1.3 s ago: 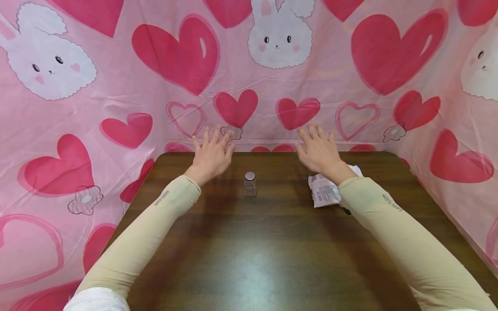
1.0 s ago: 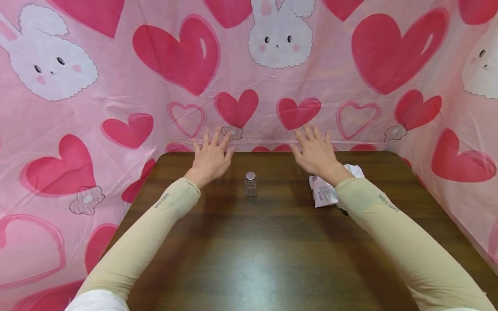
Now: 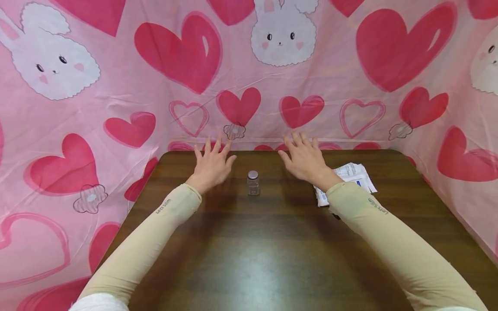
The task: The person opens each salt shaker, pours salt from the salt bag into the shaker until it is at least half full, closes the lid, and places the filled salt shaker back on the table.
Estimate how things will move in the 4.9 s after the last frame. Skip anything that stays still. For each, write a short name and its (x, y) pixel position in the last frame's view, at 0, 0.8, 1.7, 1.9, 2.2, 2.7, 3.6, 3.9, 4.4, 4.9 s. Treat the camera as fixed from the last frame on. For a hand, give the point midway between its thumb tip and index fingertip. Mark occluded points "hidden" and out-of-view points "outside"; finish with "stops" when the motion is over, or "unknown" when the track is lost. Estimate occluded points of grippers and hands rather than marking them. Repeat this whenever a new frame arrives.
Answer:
left hand: (233, 149) (235, 158) (238, 170) (240, 178) (245, 181) (251, 181) stops
right hand: (282, 144) (272, 150) (261, 157) (258, 159) (255, 165) (251, 172) stops

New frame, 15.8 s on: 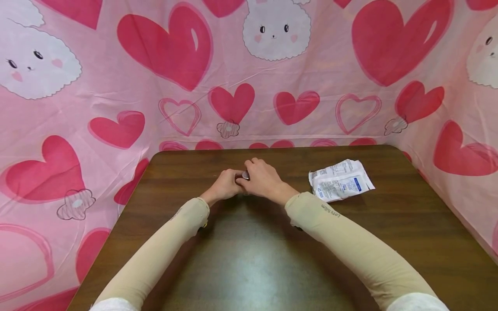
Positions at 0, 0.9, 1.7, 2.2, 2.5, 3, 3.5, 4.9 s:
round silver shaker lid: (245, 175) (245, 174) (245, 175) (245, 175) (245, 175) (246, 175) (247, 174) (256, 175)

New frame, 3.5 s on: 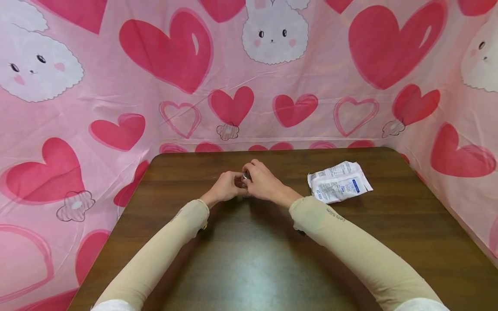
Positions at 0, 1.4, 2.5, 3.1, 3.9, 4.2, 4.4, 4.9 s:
round silver shaker lid: (247, 175) (255, 177) (260, 179) (265, 183) (272, 187) (276, 191) (278, 193) (283, 196)
right hand: (243, 178) (251, 179) (257, 181) (261, 185) (269, 191) (272, 194) (275, 196) (280, 198)

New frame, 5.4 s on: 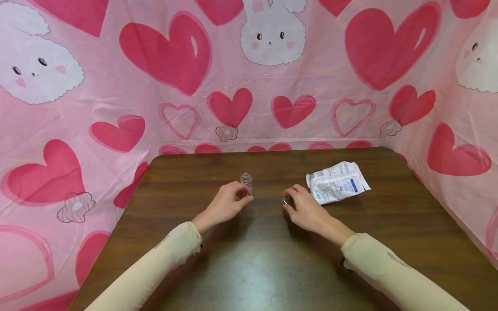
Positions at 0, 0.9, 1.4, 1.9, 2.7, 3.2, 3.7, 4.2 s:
round silver shaker lid: (287, 200) (302, 209) (309, 217) (315, 220) (322, 223) (324, 225) stops
right hand: (284, 203) (300, 213) (307, 220) (313, 223) (321, 228) (323, 229) stops

